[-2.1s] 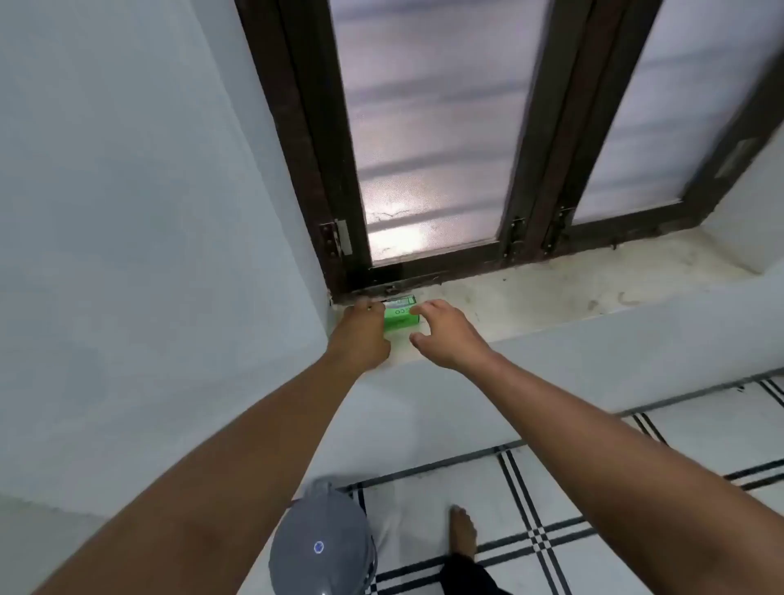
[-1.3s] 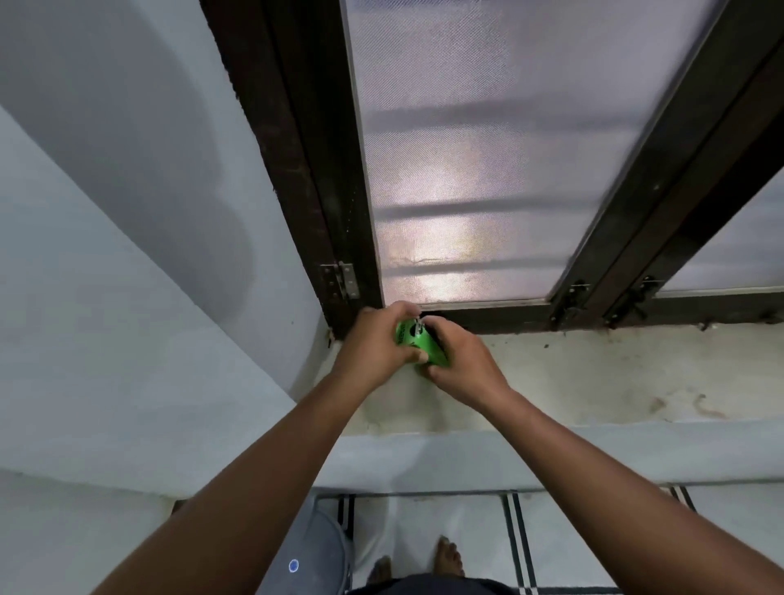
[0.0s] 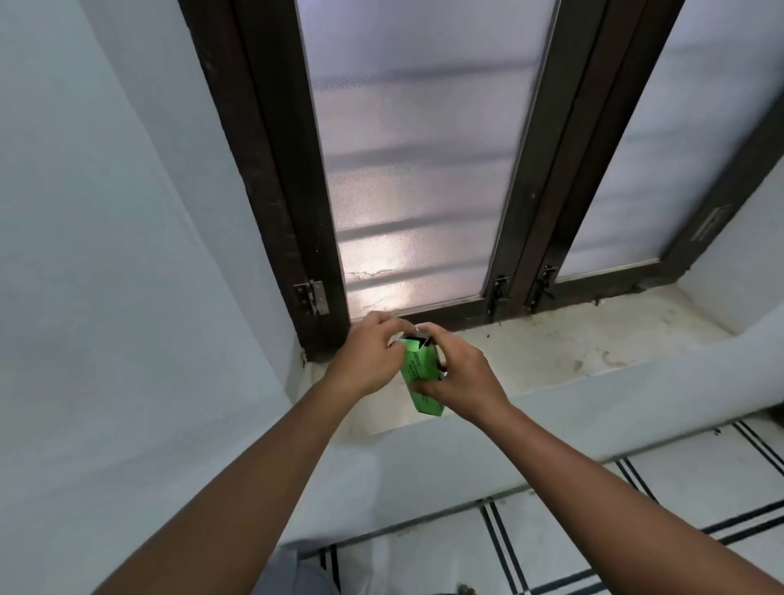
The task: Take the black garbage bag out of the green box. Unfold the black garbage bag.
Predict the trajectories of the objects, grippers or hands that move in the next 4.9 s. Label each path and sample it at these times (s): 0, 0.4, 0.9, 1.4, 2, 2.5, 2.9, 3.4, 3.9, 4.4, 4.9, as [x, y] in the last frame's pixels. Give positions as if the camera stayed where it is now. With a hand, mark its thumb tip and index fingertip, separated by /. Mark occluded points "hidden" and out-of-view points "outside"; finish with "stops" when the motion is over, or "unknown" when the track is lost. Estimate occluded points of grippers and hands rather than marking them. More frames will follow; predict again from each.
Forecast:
green cardboard box: [423, 374] [442, 356] [448, 351] [477, 324] [429, 334] [381, 365] stops
roll of black garbage bags: hidden hidden hidden [473, 350] [489, 342] [455, 345] [415, 365] [410, 361] [393, 363] [411, 362] [414, 362]
black garbage bag: hidden hidden hidden hidden hidden hidden [451, 358] [460, 373] [456, 358] [455, 367] [469, 364]
left hand: [397, 343]/[416, 331] [416, 355]/[428, 317] [435, 377]/[438, 304] [451, 334]/[479, 323] [397, 356]/[415, 330] [436, 332]/[433, 340] [419, 331]/[436, 344] [428, 352]/[425, 354] [419, 358]/[409, 355] [425, 353]/[433, 353] [441, 351]/[431, 350]
right hand: [413, 389]/[415, 330] [422, 362]/[438, 315] [456, 324]/[447, 333] [469, 340]/[455, 338] [487, 326]/[484, 334] [457, 335]/[450, 339] [467, 352]/[462, 345] [442, 338]/[450, 349] [509, 364]/[480, 349] [457, 359]/[456, 362] [489, 348]/[490, 353]

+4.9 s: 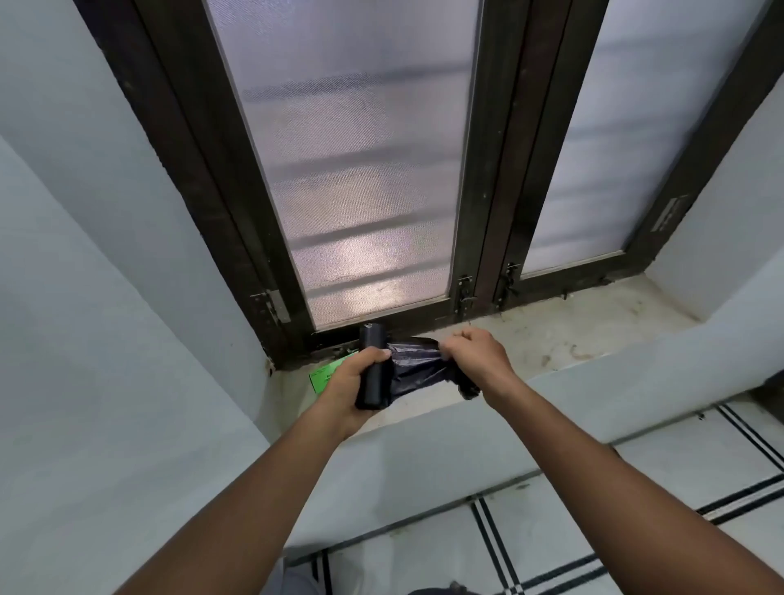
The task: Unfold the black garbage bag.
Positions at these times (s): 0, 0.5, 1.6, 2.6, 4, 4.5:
roll of black garbage bags: [372, 367] [377, 368] [376, 377] [384, 385] [368, 364] [384, 360]
black garbage bag: [426, 367] [428, 375] [433, 381] [434, 388] [432, 375] [441, 389]
left hand: [395, 355]/[392, 354] [388, 358]/[399, 358] [400, 372]/[404, 366] [406, 387]/[409, 376] [387, 348]/[385, 350] [405, 353]/[401, 355]
right hand: [445, 350]/[446, 355] [455, 359]/[439, 356] [407, 365]/[415, 371] [414, 358]/[427, 382] [431, 365]/[428, 348] [414, 351]/[405, 362]

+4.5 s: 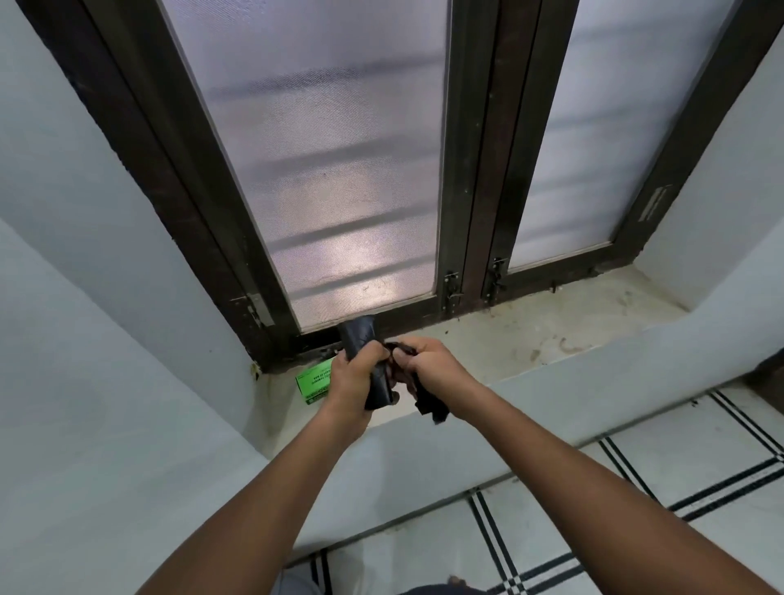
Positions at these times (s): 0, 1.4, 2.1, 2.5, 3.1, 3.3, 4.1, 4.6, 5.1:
green cardboard box: [318, 379] [318, 379] [318, 379] [318, 379] [318, 379] [318, 379] [336, 368] [334, 359] [329, 370]
roll of black garbage bags: [366, 362] [377, 375] [383, 377] [384, 377] [402, 357] [395, 356] [403, 349] [410, 355] [359, 335]
black garbage bag: [424, 390] [453, 340] [437, 345] [429, 343] [440, 338] stops
left hand: [387, 353]/[384, 356] [388, 375]/[363, 358] [388, 372]/[370, 362] [383, 372]/[368, 363] [389, 349]/[380, 350] [384, 349]/[372, 353] [365, 370]/[355, 344] [362, 349]/[355, 335] [321, 337]/[311, 329]
right hand: [398, 352]/[388, 363] [450, 331]/[432, 321] [458, 352]/[453, 343] [444, 350]/[425, 349] [405, 372]/[397, 341] [411, 363]/[412, 352] [398, 346]/[399, 328] [403, 360]/[391, 341] [359, 344]/[341, 321]

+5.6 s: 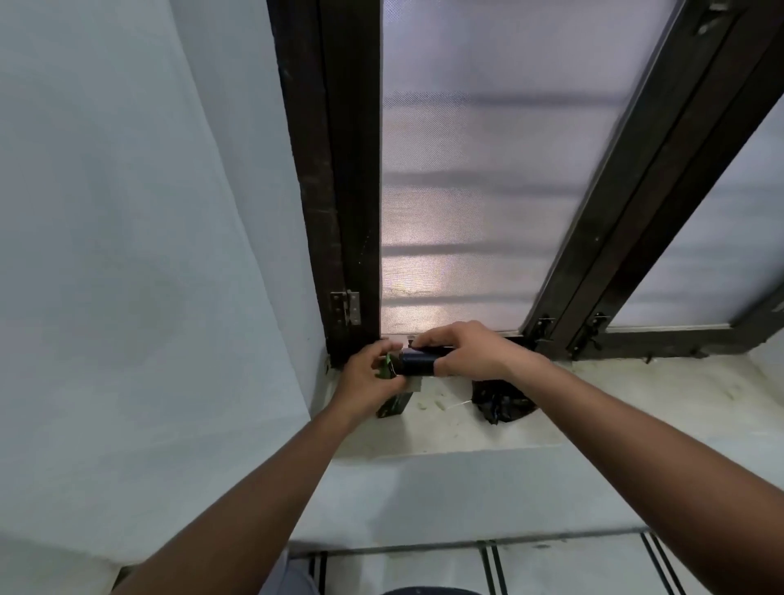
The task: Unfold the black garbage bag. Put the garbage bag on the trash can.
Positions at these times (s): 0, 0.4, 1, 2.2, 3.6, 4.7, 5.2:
green cardboard box: [394, 393] [397, 394] [398, 389] [395, 387] [392, 382] [364, 382] [364, 382]
black garbage bag: [505, 395] [505, 395] [505, 395] [505, 395] [505, 395] [475, 418] [466, 403]
left hand: [409, 380]/[405, 344] [407, 384]/[403, 349] [413, 379]/[396, 339] [404, 373]/[384, 360] [361, 376]/[358, 371] [487, 440]/[473, 378] [474, 390]/[460, 383]
right hand: [436, 364]/[411, 343] [413, 362]/[396, 352] [393, 362]/[398, 347] [390, 350]/[388, 349] [423, 390]/[418, 373] [489, 404]/[476, 401] [492, 412]/[481, 410]

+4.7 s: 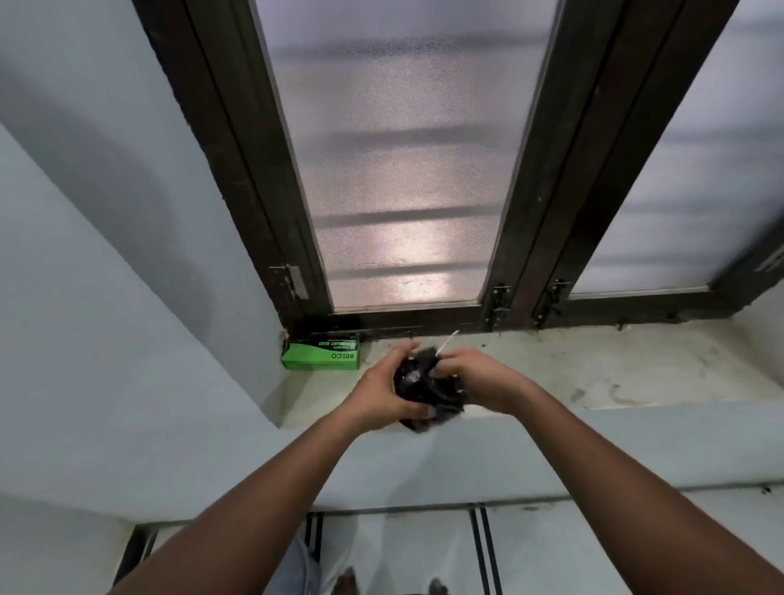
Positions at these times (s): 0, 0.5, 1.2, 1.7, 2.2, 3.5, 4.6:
black garbage bag: [429, 389] [428, 398] [384, 568] outside outside hidden hidden
left hand: [428, 411]/[421, 350] [411, 362]/[401, 355] [396, 395]/[393, 392] [316, 491]/[324, 486] [330, 584]/[319, 581] outside outside
right hand: [435, 375]/[422, 372] [432, 384]/[423, 381] [395, 446]/[395, 423] [382, 506]/[370, 492] [390, 590]/[376, 593] outside outside

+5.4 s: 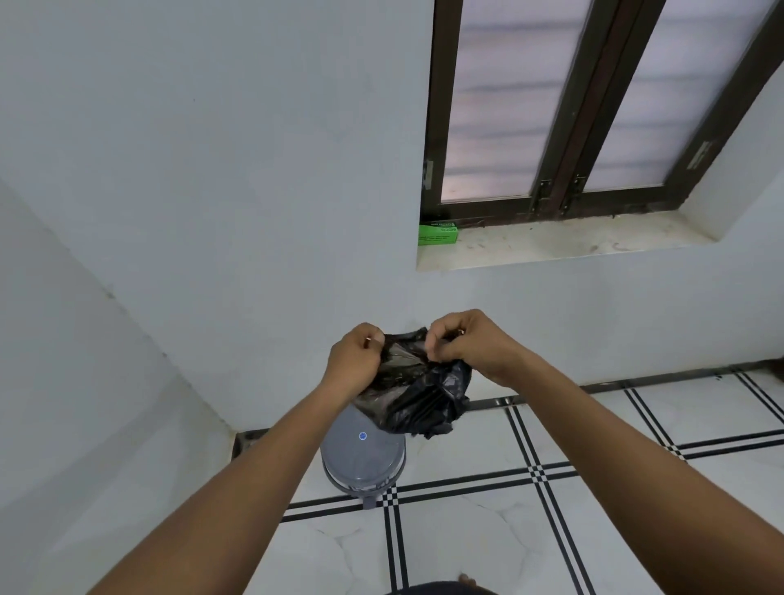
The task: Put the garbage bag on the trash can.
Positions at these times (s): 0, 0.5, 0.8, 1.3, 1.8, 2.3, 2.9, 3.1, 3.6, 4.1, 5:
black garbage bag: [413, 383] [416, 357] [407, 347] [400, 359] [393, 379] [378, 426] [353, 447] [334, 342] [305, 369] [307, 437] [311, 416]
left hand: [376, 338]/[386, 345] [358, 344]/[362, 334] [343, 354]/[345, 353] [341, 352]/[341, 350] [337, 375]/[337, 372] [318, 428]/[313, 424] [295, 420]/[295, 400] [288, 372]/[276, 351] [264, 389]/[251, 358] [257, 419]/[246, 389] [264, 402]/[265, 375]
right hand: [432, 360]/[425, 351] [480, 361]/[456, 352] [475, 374]/[471, 370] [470, 363]/[445, 355] [463, 390]/[464, 389] [430, 441]/[431, 435] [404, 391]/[403, 394] [389, 365]/[389, 330] [373, 389]/[369, 368] [361, 414]/[352, 396] [379, 370]/[370, 369]

